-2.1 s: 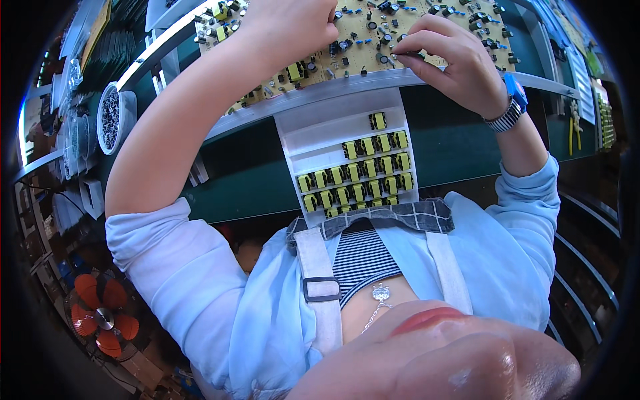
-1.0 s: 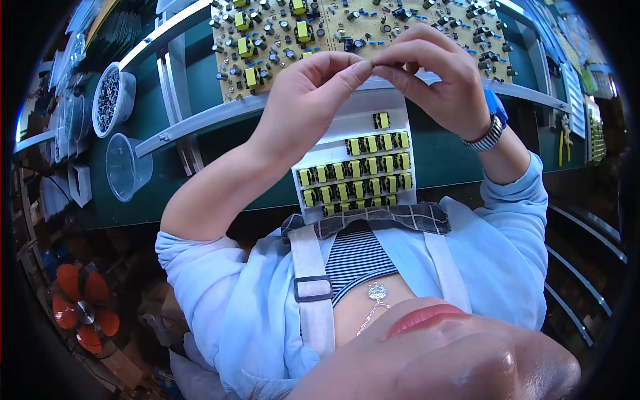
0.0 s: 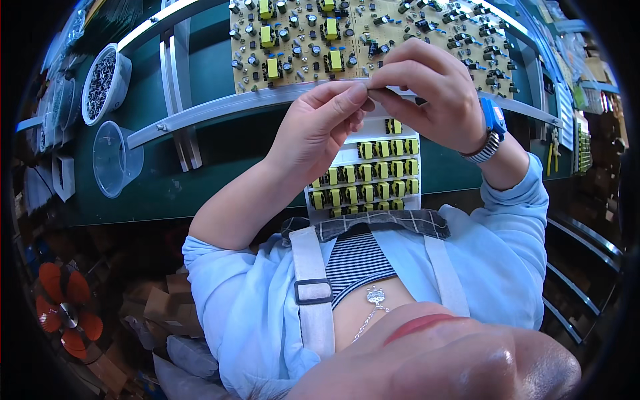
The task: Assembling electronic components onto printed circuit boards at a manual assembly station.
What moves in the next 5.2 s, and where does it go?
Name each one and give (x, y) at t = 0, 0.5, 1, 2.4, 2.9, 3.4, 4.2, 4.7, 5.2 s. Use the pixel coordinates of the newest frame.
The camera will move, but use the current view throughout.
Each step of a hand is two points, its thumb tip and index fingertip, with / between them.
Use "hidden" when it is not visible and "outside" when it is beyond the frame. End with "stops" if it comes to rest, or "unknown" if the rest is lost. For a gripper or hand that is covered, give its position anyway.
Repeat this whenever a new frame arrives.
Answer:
small black electronic component: (365, 86) (355, 15) (346, 21) hidden hidden hidden hidden hidden hidden
left hand: (351, 89)/(369, 85) (352, 109)/(370, 106) (339, 117)/(357, 114) (350, 113)/(366, 112) (363, 116)/(368, 101) (363, 109)/(367, 94) unknown
right hand: (377, 93)/(373, 79) (362, 19)/(365, 15) (349, 23)/(353, 17) (362, 11)/(357, 4) (370, 11)/(361, 5) (363, 11)/(367, 5) (351, 15)/(373, 13) (358, 20)/(378, 16) (385, 59)/(385, 44)

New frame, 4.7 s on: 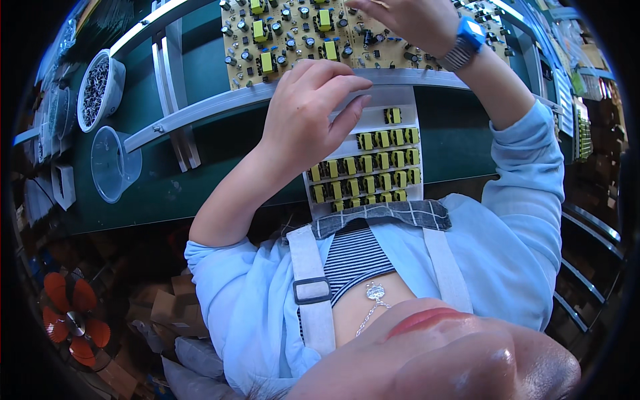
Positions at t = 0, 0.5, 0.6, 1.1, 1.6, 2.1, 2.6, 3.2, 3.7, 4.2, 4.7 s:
small dark electronic component: hidden hidden hidden hidden hidden hidden hidden (363, 104) (360, 66) (349, 65) (349, 66)
right hand: (354, 9)/(374, 5) (383, 48)/(382, 32) (384, 45)/(384, 31) (387, 31)/(390, 26) (375, 35)/(383, 28) (367, 43)/(377, 34) (366, 45)/(373, 36) (376, 122)/(362, 107) (372, 70)/(370, 61) (352, 69)/(361, 64) (360, 67)/(354, 63)

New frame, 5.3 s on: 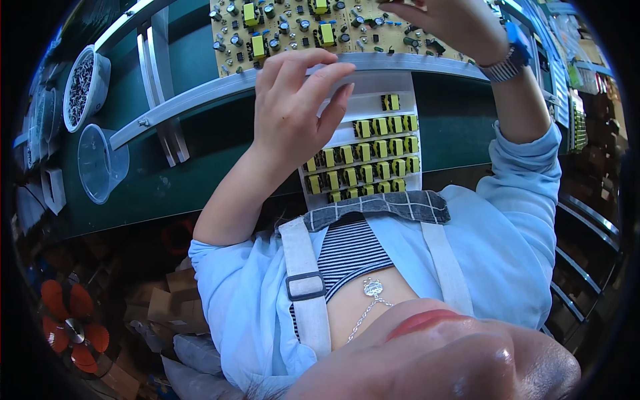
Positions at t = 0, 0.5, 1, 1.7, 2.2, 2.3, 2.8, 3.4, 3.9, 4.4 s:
left hand: (347, 89)/(349, 70) (389, 11)/outside (368, 43)/(377, 26) (412, 18)/(417, 6) (369, 35)/(376, 20) (369, 37)/(377, 22) (378, 42)/(378, 30) (385, 26)/(388, 13) (432, 15)/outside (469, 7)/outside
right hand: (386, 10)/(394, 7) (390, 1)/outside outside (408, 2)/(411, 3) (400, 6)/(400, 2) (401, 8)/(401, 3) (403, 11)/(407, 9) (417, 18)/(418, 11) outside (453, 2)/outside

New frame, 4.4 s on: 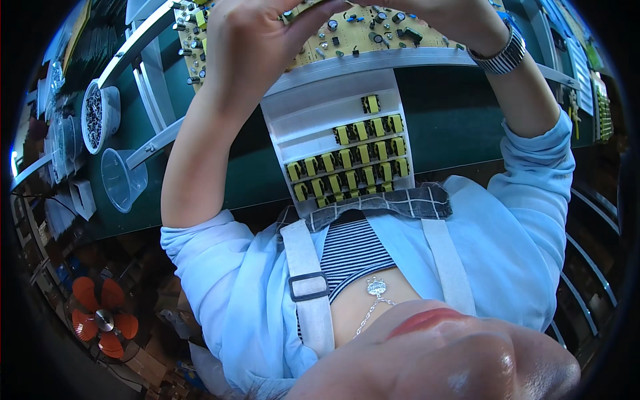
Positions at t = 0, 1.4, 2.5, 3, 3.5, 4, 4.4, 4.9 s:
small black capacitor: hidden hidden (331, 37) (320, 29) (316, 77) (325, 79) (329, 16) (329, 19)
left hand: (344, 11)/outside (317, 40)/(314, 29) (328, 49)/(319, 35) (315, 77)/(310, 60) (314, 89)/(305, 77) (319, 91)/(310, 73) (323, 103)/(322, 86) (328, 103)/(328, 90)
right hand: (355, 1)/outside (347, 19)/(355, 14) (339, 38)/(333, 34) (324, 33)/(321, 24) (329, 85)/(311, 68) (339, 82)/(327, 66) (341, 21)/(340, 14) (342, 21)/(339, 15)

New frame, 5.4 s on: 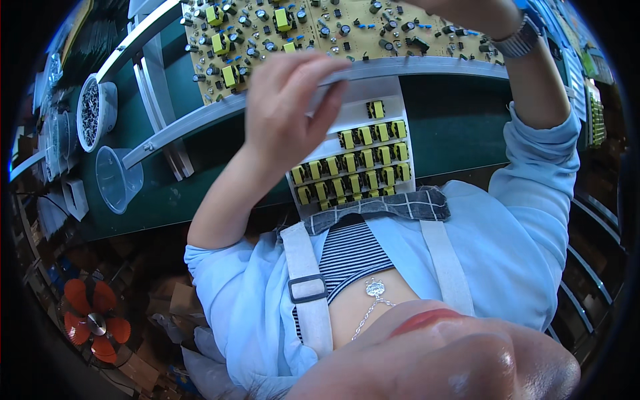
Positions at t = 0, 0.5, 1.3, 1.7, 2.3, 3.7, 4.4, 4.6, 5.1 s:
left hand: (341, 84)/(344, 62) (347, 6)/outside (379, 6)/outside (394, 2)/outside (403, 8)/outside (400, 11)/outside (387, 13)/outside (397, 11)/outside (403, 8)/outside
right hand: (383, 1)/outside outside outside outside outside outside outside stops

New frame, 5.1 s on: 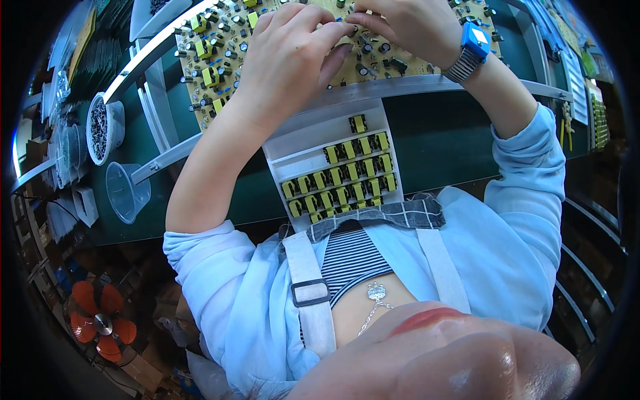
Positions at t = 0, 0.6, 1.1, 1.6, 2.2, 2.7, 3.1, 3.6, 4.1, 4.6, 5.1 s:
left hand: (355, 47)/(359, 27) outside outside outside outside outside outside outside outside outside outside
right hand: (356, 19)/(367, 8) outside outside outside outside outside outside outside outside outside outside

